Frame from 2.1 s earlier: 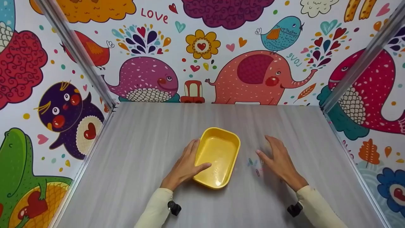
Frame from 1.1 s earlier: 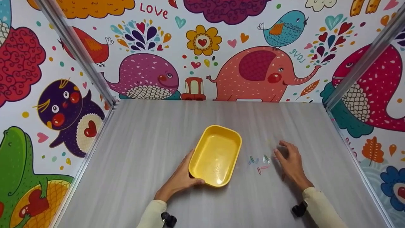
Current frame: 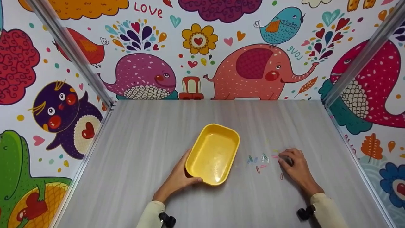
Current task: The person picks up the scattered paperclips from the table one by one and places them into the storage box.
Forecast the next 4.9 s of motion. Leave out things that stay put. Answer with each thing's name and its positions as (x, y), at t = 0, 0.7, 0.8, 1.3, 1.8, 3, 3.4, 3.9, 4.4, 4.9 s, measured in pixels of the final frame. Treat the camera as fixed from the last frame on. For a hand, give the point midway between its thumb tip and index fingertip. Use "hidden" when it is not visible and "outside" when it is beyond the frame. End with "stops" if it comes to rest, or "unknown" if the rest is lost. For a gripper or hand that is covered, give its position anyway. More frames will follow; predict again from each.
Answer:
pink paperclip: (275, 156) (274, 156) (274, 156) (274, 158) (275, 155) (265, 151) (257, 151) (247, 150) (238, 147) (232, 143)
right hand: (280, 161) (276, 160) (276, 160) (277, 162) (276, 160) (267, 154) (259, 153) (247, 152) (238, 150) (232, 145)

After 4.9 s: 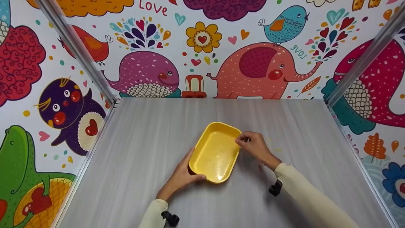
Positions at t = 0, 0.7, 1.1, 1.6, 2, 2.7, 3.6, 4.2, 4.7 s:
pink paperclip: (235, 141) (228, 137) (224, 135) (220, 134) (217, 133) (210, 133) (213, 136) stops
right hand: (235, 144) (228, 140) (225, 138) (221, 137) (217, 136) (211, 137) (209, 138) (218, 135) (234, 140)

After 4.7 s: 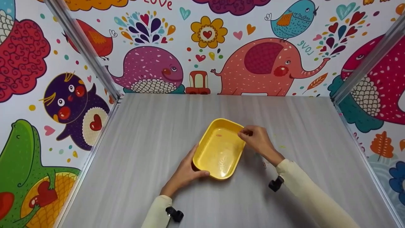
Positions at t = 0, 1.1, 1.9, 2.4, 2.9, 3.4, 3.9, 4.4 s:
right hand: (238, 137) (257, 149) (266, 153) (270, 153) (276, 152) (277, 154) stops

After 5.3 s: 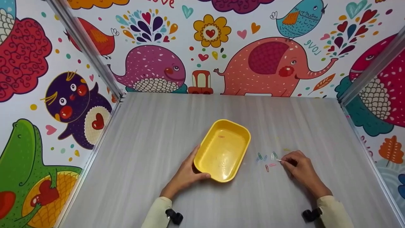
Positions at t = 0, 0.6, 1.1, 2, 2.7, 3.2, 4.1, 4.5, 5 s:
white paperclip: (279, 160) (275, 158) (267, 155) (253, 150) (240, 144) (232, 141) (224, 143) (219, 144) (213, 145)
right hand: (281, 165) (278, 164) (270, 162) (255, 155) (242, 147) (234, 145) (225, 145) (219, 146) (212, 145)

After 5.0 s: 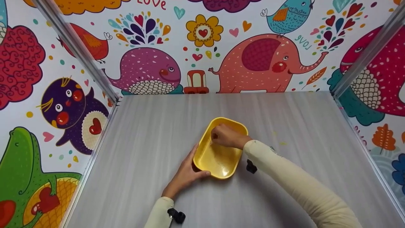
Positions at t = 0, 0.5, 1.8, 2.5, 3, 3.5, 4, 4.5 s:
right hand: (211, 143) (207, 146) (221, 146) (243, 145) (259, 148) (275, 153) (285, 158) (289, 163)

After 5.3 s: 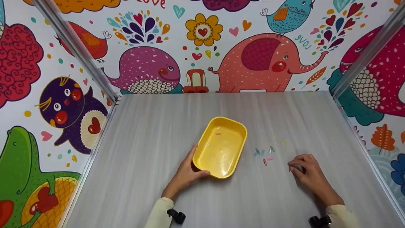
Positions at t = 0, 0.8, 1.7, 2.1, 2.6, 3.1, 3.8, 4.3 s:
red paperclip: (289, 168) (285, 165) (276, 157) (271, 152) (262, 146) (252, 142) (242, 138) (235, 136)
right hand: (289, 170) (288, 171) (279, 163) (274, 157) (265, 152) (256, 148) (244, 143) (238, 141)

